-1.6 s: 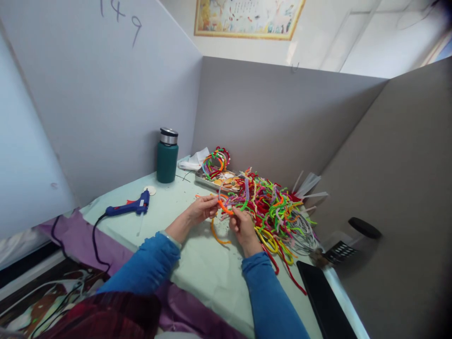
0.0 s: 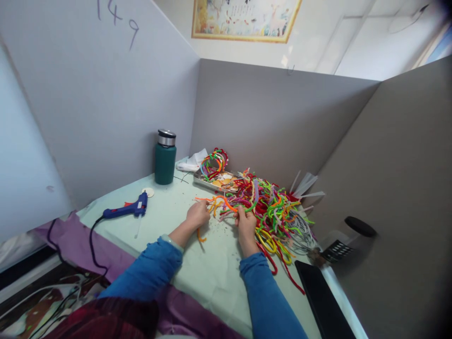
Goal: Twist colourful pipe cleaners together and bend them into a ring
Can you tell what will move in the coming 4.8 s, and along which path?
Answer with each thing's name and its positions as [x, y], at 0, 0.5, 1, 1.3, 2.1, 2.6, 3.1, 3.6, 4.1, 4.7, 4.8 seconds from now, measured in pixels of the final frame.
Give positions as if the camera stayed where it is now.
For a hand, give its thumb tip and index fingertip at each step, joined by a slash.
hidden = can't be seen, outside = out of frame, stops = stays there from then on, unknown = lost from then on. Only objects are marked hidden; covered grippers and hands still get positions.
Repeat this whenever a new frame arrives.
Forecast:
golden-orange pipe cleaner: [199, 222] [211, 212] [218, 242] [223, 255] [205, 245] [200, 242] [199, 238] [198, 236] [201, 242] stops
orange, green and purple pipe cleaner hoop: [240, 205] [242, 204] [242, 207] [237, 208] [235, 215] stops
left hand: [207, 214]/[211, 206] [218, 207]/[218, 200] [226, 216]/[228, 212] [223, 207]/[224, 207] [222, 205]/[228, 202] [227, 213]/[227, 214] [227, 216]/[225, 221] [224, 208]/[221, 214] [227, 214]/[224, 219] [223, 218]/[222, 222] [223, 218]/[221, 222]
right hand: [240, 205]/[236, 216] [245, 204]/[242, 212] [235, 205]/[230, 208] [221, 211]/[219, 218] [234, 210]/[232, 215] [231, 209]/[229, 211] [233, 207]/[232, 216] [230, 214]/[226, 217] [231, 211]/[227, 212] [227, 213]/[227, 218] [225, 216]/[224, 219]

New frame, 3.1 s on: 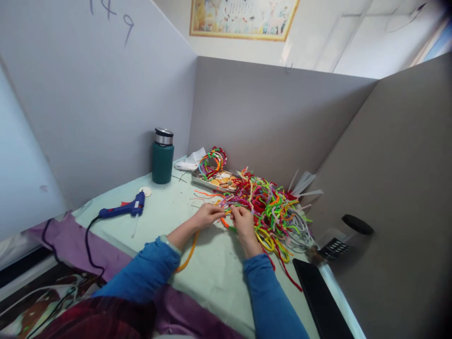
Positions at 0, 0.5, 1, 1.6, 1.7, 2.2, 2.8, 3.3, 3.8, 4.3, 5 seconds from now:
golden-orange pipe cleaner: [196, 237] [196, 235] [198, 241] [194, 242] [195, 240] [194, 240] [195, 236] [198, 234] [197, 233] [197, 231] [199, 228]
right hand: [230, 206]/[230, 215] [228, 213]/[224, 215] [229, 210]/[225, 210] [225, 212]/[225, 216] [223, 214]/[222, 218] [229, 212]/[226, 211] [228, 210]/[227, 212] [229, 209]/[227, 213] [229, 209]/[226, 214] [233, 207]/[231, 211] [231, 207]/[230, 217]

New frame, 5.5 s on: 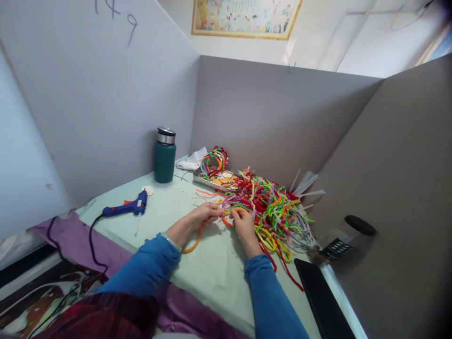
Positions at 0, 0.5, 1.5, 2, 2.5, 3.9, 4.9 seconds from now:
golden-orange pipe cleaner: [204, 224] [206, 224] [213, 216] [222, 214] [222, 213] [229, 214] [230, 212]
right hand: [231, 209]/[229, 214] [236, 206]/[235, 213] [229, 210]/[229, 218] [240, 205]/[237, 208] [231, 208]/[231, 211] [235, 207]/[235, 213] [237, 205]/[238, 214]

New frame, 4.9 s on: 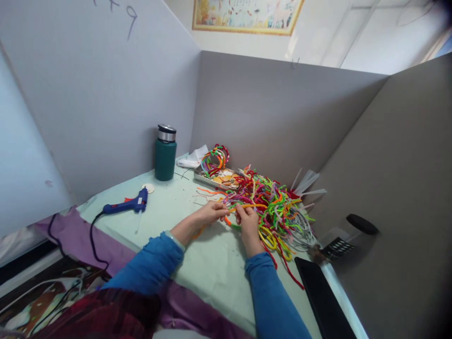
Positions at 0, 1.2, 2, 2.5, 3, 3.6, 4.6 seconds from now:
golden-orange pipe cleaner: [231, 210] [244, 212] [253, 210] [268, 208] [278, 209] [254, 203] [212, 247]
left hand: [231, 212]/[226, 219] [229, 220]/[231, 225] [226, 214]/[222, 218] [230, 214]/[226, 219] [228, 208]/[224, 215] [230, 231]/[224, 235] [221, 200]/[222, 202]
right hand: [239, 204]/[239, 212] [250, 201]/[244, 211] [233, 206]/[232, 215] [241, 204]/[240, 213] [243, 204]/[241, 213] [251, 203]/[247, 208] [215, 221]/[215, 230]

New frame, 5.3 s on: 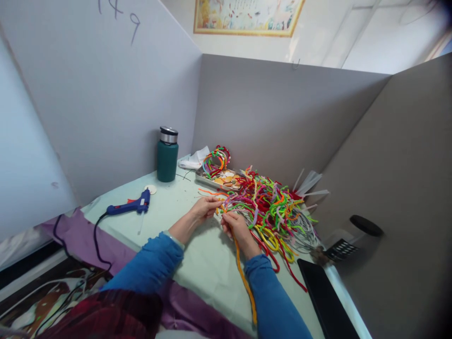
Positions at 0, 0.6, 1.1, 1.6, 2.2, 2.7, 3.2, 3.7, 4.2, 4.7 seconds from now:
golden-orange pipe cleaner: [239, 266] [248, 256] [243, 265] hidden hidden hidden hidden hidden [225, 253] [223, 260]
orange, green and purple pipe cleaner hoop: [237, 213] [236, 214] [240, 213] [236, 213] [232, 211] [233, 211] [234, 212] [235, 212] [243, 220] [239, 224]
bunch of multicoloured pipe cleaner rings: [217, 161] [217, 161] [217, 161] [217, 161] [219, 155] [219, 156] [218, 149] [220, 154] [221, 197] [214, 206]
left hand: [224, 203]/[219, 204] [223, 205]/[222, 210] [223, 209]/[222, 214] [226, 204]/[223, 209] [224, 170]/[221, 168] [224, 169]/[222, 167] [225, 158]/[224, 159] [222, 158]/[222, 163] [227, 211]/[226, 209] [217, 207]/[216, 215]
right hand: [223, 214]/[223, 223] [239, 206]/[237, 213] [229, 217]/[232, 218] unknown

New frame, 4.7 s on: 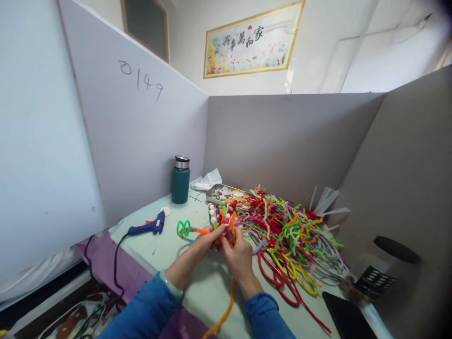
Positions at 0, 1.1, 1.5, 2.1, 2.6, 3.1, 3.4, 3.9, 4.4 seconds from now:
golden-orange pipe cleaner: [232, 284] [234, 285] [233, 287] [234, 290] [236, 298] [238, 288] stops
bunch of multicoloured pipe cleaner rings: [219, 225] [197, 227] [196, 230] [201, 233] [200, 236] [202, 234] [207, 236] stops
left hand: [225, 227]/[224, 235] [213, 239]/[213, 232] [217, 238]/[219, 229] [220, 240]/[220, 235] [216, 242]/[218, 239] [215, 251]/[214, 246] [218, 254]/[211, 254] [214, 260]/[208, 255] [218, 251]/[206, 252]
right hand: [223, 235]/[228, 234] [222, 236]/[221, 238] [216, 240]/[216, 236] [215, 241]/[215, 242] [211, 249]/[208, 238] [214, 243]/[213, 239] [218, 240]/[220, 248] stops

